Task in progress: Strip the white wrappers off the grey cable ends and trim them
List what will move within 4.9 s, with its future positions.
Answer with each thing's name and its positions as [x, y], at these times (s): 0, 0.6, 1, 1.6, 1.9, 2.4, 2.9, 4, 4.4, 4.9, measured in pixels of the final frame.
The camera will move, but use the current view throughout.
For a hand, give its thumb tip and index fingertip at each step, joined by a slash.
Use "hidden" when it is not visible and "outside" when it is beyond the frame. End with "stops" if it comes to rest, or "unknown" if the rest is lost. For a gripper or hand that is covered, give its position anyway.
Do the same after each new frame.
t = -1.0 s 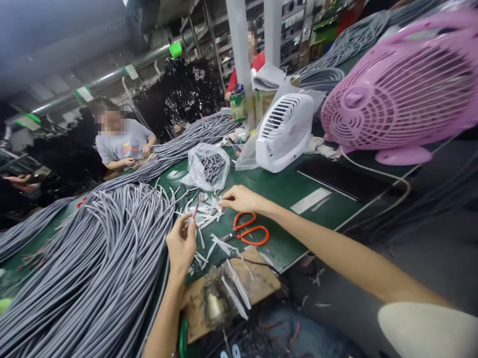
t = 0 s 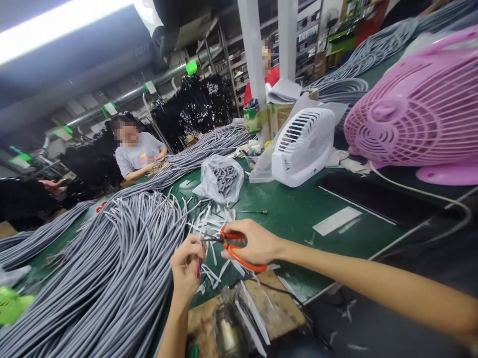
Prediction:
orange-handled scissors: [233, 248] [218, 229] [210, 232] [214, 226] [218, 236] [221, 250] [231, 234] [258, 254] stops
grey cable: [200, 254] [202, 240] [198, 235] [199, 246] [191, 240] [197, 249] [189, 262] [193, 234] [210, 238] [211, 238]
thin dark metal pick: [254, 212] [254, 212] [254, 212] [254, 212] [254, 212] [254, 212] hidden [227, 214] [230, 203] [239, 197]
white wrapper strip: hidden hidden hidden hidden hidden hidden hidden hidden [217, 220] [253, 197]
left hand: [203, 248]/[205, 264] [204, 242]/[197, 223] unknown
right hand: [222, 255]/[226, 247] [207, 243]/[213, 229] [201, 235]/[206, 232] [199, 231]/[213, 226] [205, 244]/[223, 239] [216, 249]/[221, 249] [230, 236]/[240, 236] [215, 221]/[217, 221] [219, 202]/[220, 202] [222, 203]/[227, 207]

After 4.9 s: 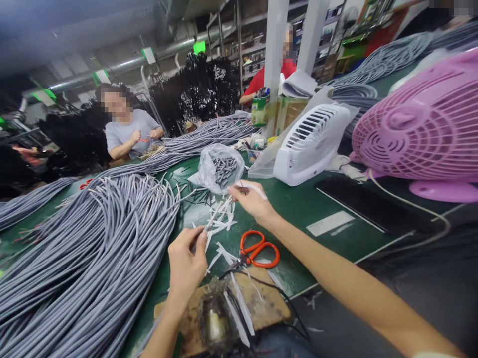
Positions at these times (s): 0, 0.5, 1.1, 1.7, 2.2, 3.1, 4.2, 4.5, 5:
grey cable: [205, 229] [200, 228] [206, 232] [195, 226] [200, 230] [199, 234] [200, 229] [203, 231] [199, 225]
thin dark metal pick: [241, 189] [234, 198] [224, 211] [224, 229] [222, 230] [217, 242] [223, 235] stops
white wrapper strip: [255, 191] [251, 206] [246, 227] [242, 267] [237, 295] stops
left hand: [204, 232]/[209, 231] [200, 229]/[203, 228] [207, 234]/[213, 234] [196, 230]/[199, 221] [201, 232]/[204, 226] [201, 235]/[203, 230] [201, 232]/[202, 226] [202, 235]/[207, 228] [199, 229]/[201, 226]
right hand: [221, 193]/[225, 198] [241, 207]/[231, 202] [203, 217]/[212, 222] [211, 224]/[211, 235] [208, 227]/[212, 243] [207, 234]/[206, 240] [210, 229]/[210, 238] [209, 228]/[214, 245] [210, 225]/[220, 241]

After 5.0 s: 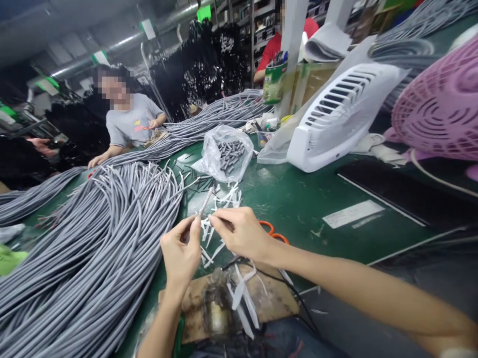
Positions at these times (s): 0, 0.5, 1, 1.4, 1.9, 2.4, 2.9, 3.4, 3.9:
grey cable: [199, 216] [202, 222] [200, 223] [203, 224] [194, 215] [198, 217] [199, 219] [199, 223] [174, 206]
thin dark metal pick: [226, 224] [223, 233] [220, 233] [221, 221] [223, 221] [226, 216] [227, 218] [224, 230] hidden
left hand: [199, 220]/[202, 216] [203, 224]/[205, 219] [201, 226]/[205, 219] [200, 228]/[207, 221] [193, 217]/[201, 219] [197, 220]/[203, 225] [198, 221]/[204, 221] [200, 222]/[204, 224] [188, 212]/[192, 213]
right hand: [211, 216]/[223, 233] [209, 224]/[210, 233] [207, 223]/[208, 231] [206, 225]/[206, 234] [208, 212]/[210, 219] [208, 213]/[213, 224] [209, 213]/[215, 226] [206, 225]/[207, 234] [196, 265]/[206, 278]

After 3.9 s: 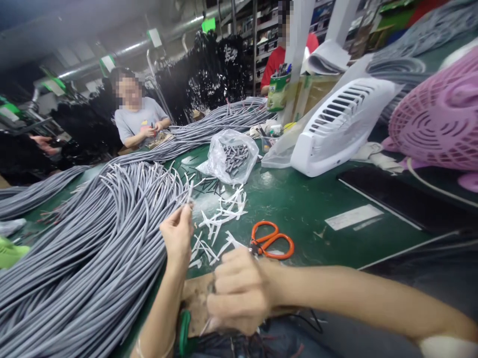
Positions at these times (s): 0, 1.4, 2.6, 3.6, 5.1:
grey cable: [187, 203] [211, 216] [204, 222] [223, 216] [222, 216]
thin dark metal pick: hidden [235, 217] [232, 216] [244, 199] [241, 220]
left hand: [202, 209]/[203, 210] [212, 214]/[213, 230] [206, 211]/[204, 210] [223, 211]/[220, 221] [226, 219]/[222, 223]
right hand: [213, 255]/[220, 270] [217, 210]/[226, 229] [214, 217]/[213, 219] [227, 195]/[231, 199] [227, 211]/[229, 202]

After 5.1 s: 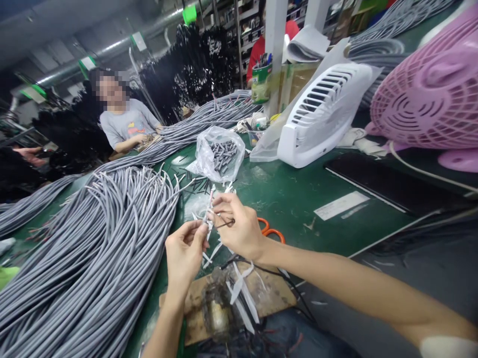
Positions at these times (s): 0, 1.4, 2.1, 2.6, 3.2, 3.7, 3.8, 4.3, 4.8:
grey cable: [205, 220] [202, 225] [199, 220] [206, 220] [208, 219] [196, 237] [194, 237] [194, 232] [193, 230]
thin dark metal pick: [225, 223] [227, 214] [228, 204] [227, 224] [231, 192] [220, 223] [221, 220] [228, 203] [231, 191]
left hand: [210, 223]/[207, 227] [207, 226]/[204, 236] [202, 225]/[199, 227] [209, 223]/[207, 239] [209, 227]/[210, 224] [188, 219]/[191, 229] [182, 218]/[186, 225] [175, 216]/[177, 226] [179, 217]/[181, 223]
right hand: [211, 215]/[211, 205] [201, 219]/[209, 200] [203, 215]/[219, 202] [211, 215]/[215, 209] [217, 189]/[223, 194] [195, 224]/[205, 230] [197, 221]/[206, 226] [213, 200]/[218, 209] [215, 195]/[219, 201]

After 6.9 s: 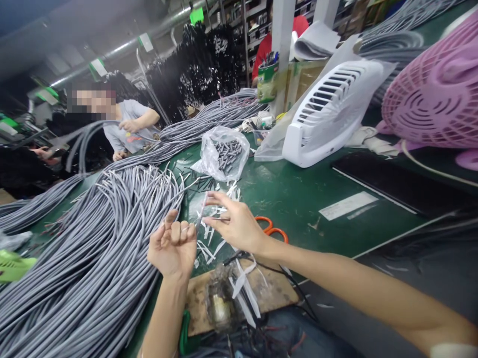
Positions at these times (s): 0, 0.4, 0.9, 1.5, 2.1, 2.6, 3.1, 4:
grey cable: [199, 221] [200, 224] [191, 233] [202, 225] [204, 203] [205, 207] [204, 210] [210, 215]
thin dark metal pick: [222, 219] [223, 223] [244, 186] [240, 195] [237, 208] [237, 215] [237, 218] [235, 219]
left hand: [163, 224]/[174, 214] [203, 229]/[198, 217] [191, 233]/[192, 236] [205, 228]/[201, 220] [206, 202]/[209, 198] [207, 204]/[210, 203] [205, 205]/[212, 204] [212, 209]/[218, 206]
right hand: [206, 217]/[203, 205] [209, 215]/[203, 221] [230, 182]/[225, 188] [217, 198]/[221, 203] [222, 198]/[222, 213] [221, 207]/[222, 223] stops

